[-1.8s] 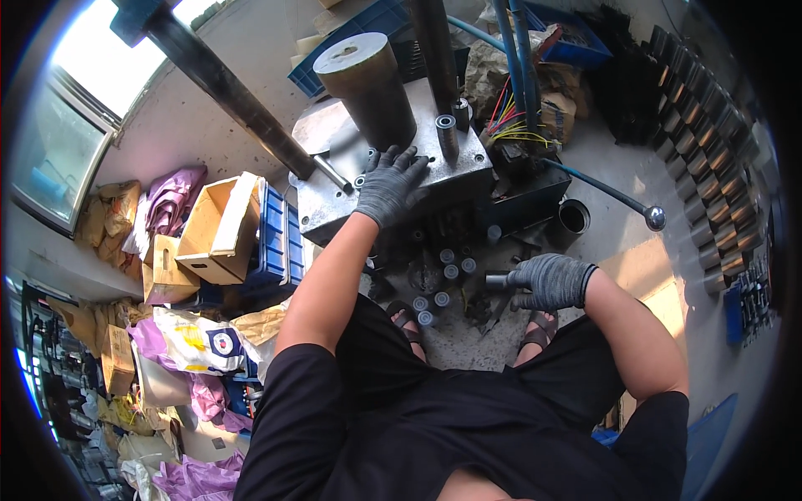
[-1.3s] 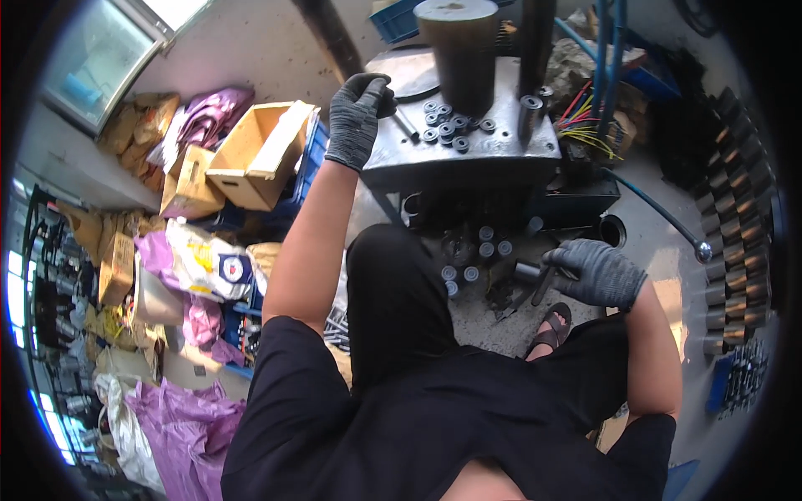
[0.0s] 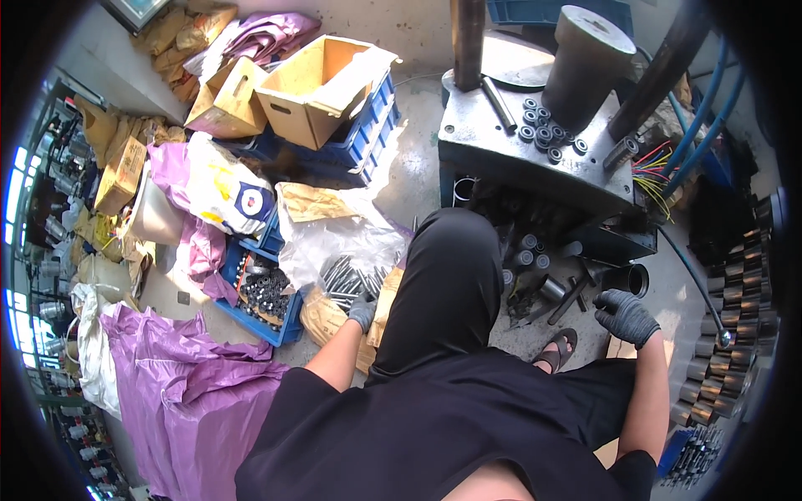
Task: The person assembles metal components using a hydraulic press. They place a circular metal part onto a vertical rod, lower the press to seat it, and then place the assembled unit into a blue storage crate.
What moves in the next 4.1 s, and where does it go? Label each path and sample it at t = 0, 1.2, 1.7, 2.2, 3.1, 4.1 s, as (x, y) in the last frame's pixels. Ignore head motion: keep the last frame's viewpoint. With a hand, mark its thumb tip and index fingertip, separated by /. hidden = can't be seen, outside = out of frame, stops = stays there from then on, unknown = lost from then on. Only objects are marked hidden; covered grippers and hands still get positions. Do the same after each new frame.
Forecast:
stepped steel shaft: hidden (578, 213) (581, 208) (603, 223) hidden (597, 450)
small ball bearing: hidden (620, 141) (629, 153) (634, 193) hidden hidden
left hand: (382, 298)/(378, 291) (594, 207)/(590, 223) (580, 220)/(586, 218) (593, 239)/(596, 228) (564, 284)/(581, 272) (519, 272)/(529, 261)
right hand: (598, 316)/(599, 304) (620, 161)/(622, 140) (627, 162)/(629, 150) (637, 202)/(634, 187) (659, 362)/(652, 361) (603, 439)/(600, 439)

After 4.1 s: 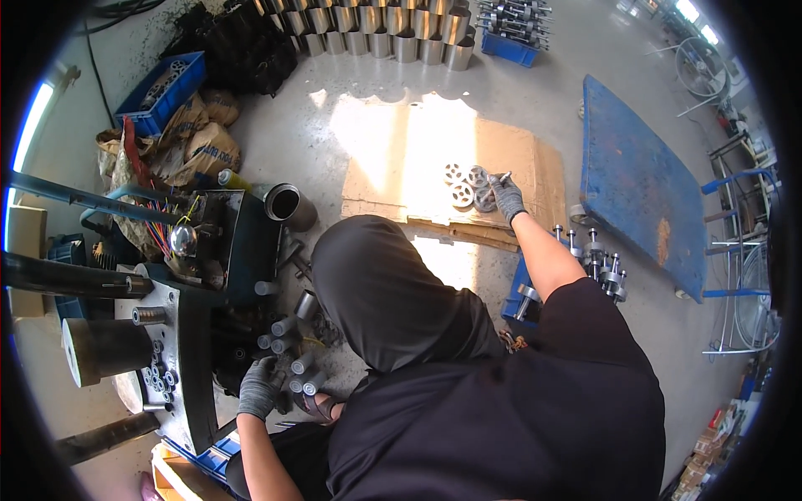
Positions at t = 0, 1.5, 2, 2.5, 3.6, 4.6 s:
stepped steel shaft: (503, 179) hidden hidden hidden (269, 216) (203, 392)
thick metal disc with holes: hidden hidden hidden hidden (307, 221) (229, 381)
bunch of metal discs with holes: (467, 188) (421, 260) (399, 265) (401, 263) hidden hidden
small ball bearing: hidden hidden hidden hidden (265, 217) (190, 395)
left hand: (282, 372)/(274, 358) (284, 392)/(275, 378) (287, 392)/(282, 382) (293, 386)/(286, 374) (284, 313)/(267, 292) (210, 377)/(218, 372)
right hand: (487, 177)/(489, 178) (439, 268)/(440, 270) (421, 267)/(425, 265) (398, 261)/(408, 255) (295, 231)/(286, 222) (262, 293)/(257, 296)

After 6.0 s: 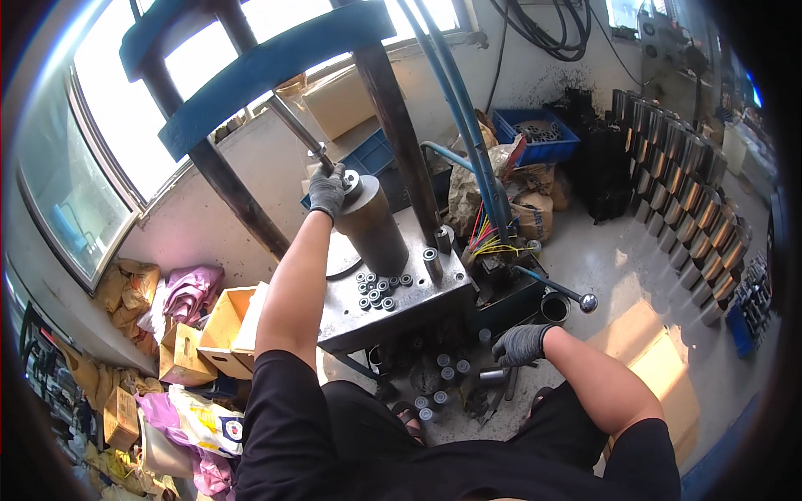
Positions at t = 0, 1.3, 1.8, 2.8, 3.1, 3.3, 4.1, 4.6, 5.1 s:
steel sleeve tube: (292, 123) (319, 126) (326, 121) (324, 126) (328, 125) (327, 128) (329, 128) (327, 130) (326, 136)
stepped steel shaft: (326, 163) hidden hidden hidden hidden hidden hidden (348, 175) (346, 178)
small ball bearing: (318, 152) (332, 161) (338, 158) (338, 161) (342, 160) (341, 162) hidden hidden hidden
blue lever with ball knob: (553, 286) (536, 305) (541, 303) (532, 294) (533, 296) (528, 293) (520, 250) (530, 297) (522, 291)
left hand: (340, 163)/(341, 166) (360, 158)/(352, 157) (349, 157)/(339, 150) (351, 163)/(338, 154) (354, 166)/(341, 153) (354, 166)/(342, 154) (352, 160)/(346, 153) (334, 159)/(342, 156) (335, 163)/(343, 158)
right hand: (502, 364)/(499, 361) (557, 377)/(578, 366) (553, 369)/(573, 363) (561, 347)/(564, 337) (563, 351)/(568, 342) (560, 342)/(563, 330) (536, 194)/(532, 177) (563, 360)/(570, 353) (561, 348)/(568, 341)

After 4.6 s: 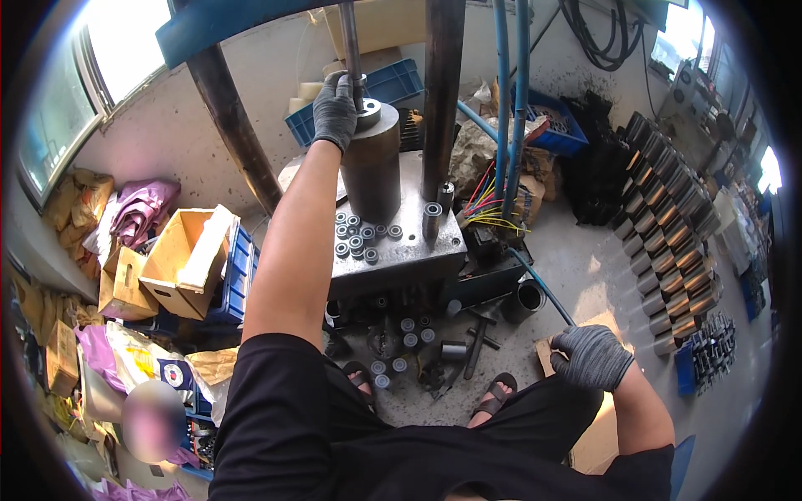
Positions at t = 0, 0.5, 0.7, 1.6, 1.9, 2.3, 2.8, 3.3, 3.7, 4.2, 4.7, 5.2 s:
small ball bearing: hidden hidden hidden hidden hidden hidden hidden hidden hidden (464, 314) (468, 296) (432, 225)
blue lever with ball knob: (545, 288) (543, 281) (547, 287) (547, 282) (550, 263) (562, 212) (563, 206) (557, 220) (569, 281) stops
left hand: (345, 77)/(354, 77) (346, 81)/(355, 79) (347, 81)/(356, 78) (347, 86)/(359, 84) (340, 86)/(350, 84) (345, 83)/(354, 78) (337, 85)/(338, 78) (378, 264)/(370, 250) (384, 264)/(385, 259) (461, 306)/(470, 280) (354, 104)/(345, 96) (371, 100)/(366, 91)
right hand: (555, 358)/(561, 352) (558, 346)/(564, 340) (559, 352)/(567, 348) (563, 339)/(564, 330) (577, 263)/(580, 248) (564, 130)/(568, 122) (559, 129)/(563, 126) (581, 147)/(566, 125) (536, 317)/(528, 297) (460, 328)/(464, 301) (465, 310)/(473, 286) (431, 239)/(435, 222)

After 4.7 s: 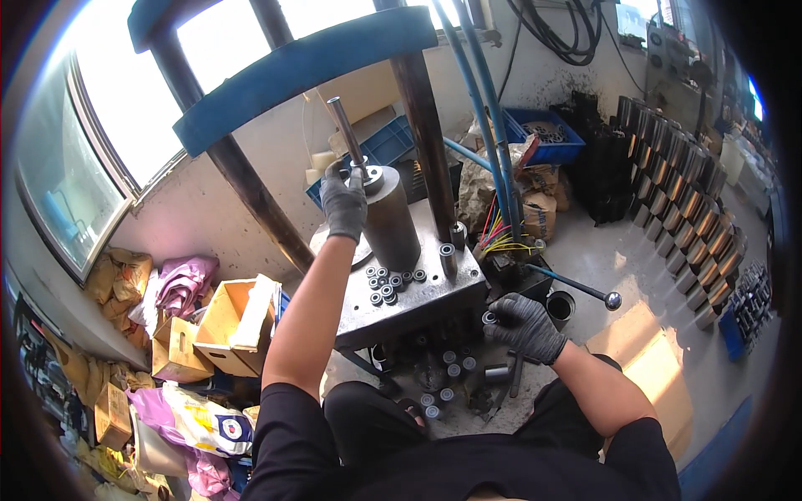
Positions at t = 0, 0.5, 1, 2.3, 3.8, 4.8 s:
steel sleeve tube: (345, 129) (350, 128) (297, 159) (304, 126) (337, 95) (343, 92)
thick metal disc with holes: (370, 178) (378, 175) (358, 166) (357, 158) (370, 148) (377, 147)
small ball bearing: (490, 318) (446, 264) hidden (381, 183) stops
blue lever with ball knob: (570, 283) (570, 283) (570, 283) (552, 220) (556, 282) (563, 293)
left hand: (362, 172)/(353, 166) (377, 165)/(370, 158) (349, 158)/(326, 152) (349, 147)/(339, 145) (370, 132)/(362, 129) (370, 132)/(363, 129)
right hand: (489, 331)/(493, 308) (447, 276)/(448, 261) (389, 193)/(391, 179) (542, 159)/(540, 151) (584, 329)/(583, 317) (590, 352)/(593, 344)

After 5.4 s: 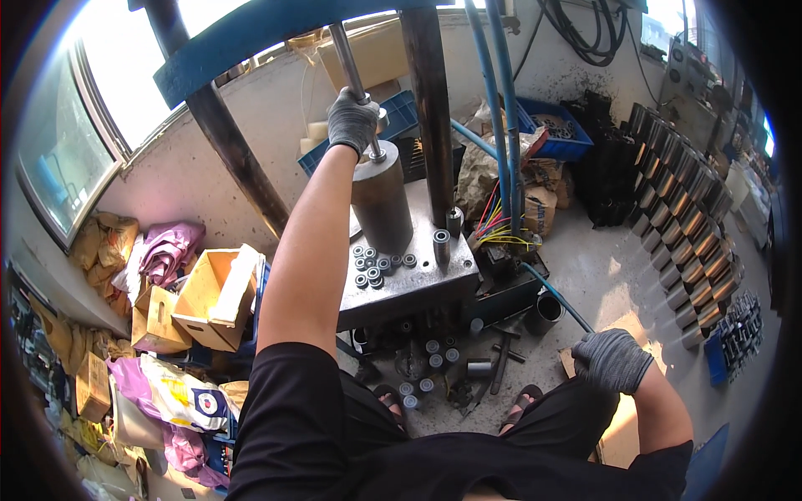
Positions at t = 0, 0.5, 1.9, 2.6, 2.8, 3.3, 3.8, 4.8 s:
steel sleeve tube: (346, 58) (342, 59) (342, 99) (424, 262) stops
stepped steel shaft: (373, 140) (371, 142) (403, 167) (453, 310) (452, 324) (478, 315) (454, 297) (479, 342)
thick metal disc with holes: (377, 120) (374, 121) (405, 153) (450, 299) (449, 312) (483, 340) (452, 314) (481, 329)
small ball bearing: hidden hidden hidden hidden hidden (479, 321) (450, 304) (477, 353)
small ball bearing: (377, 155) (375, 157) (414, 186) (461, 333) (460, 346) hidden hidden (492, 286)
blue lever with ball knob: (560, 301) (558, 296) (561, 232) (574, 288) stops
left hand: (371, 104)/(363, 100) (370, 105)/(362, 100) (398, 143)/(386, 135) (444, 280)/(455, 288) (449, 294)/(455, 297) (486, 331)/(488, 310) (461, 317)/(456, 298) (461, 316)/(467, 293)
right hand: (578, 364)/(584, 358) (583, 358)/(583, 349) (568, 171)/(563, 153) (499, 346)/(490, 333) (496, 354)/(493, 344) (495, 304)/(472, 315) (502, 302)/(478, 319) (490, 315)/(472, 310)

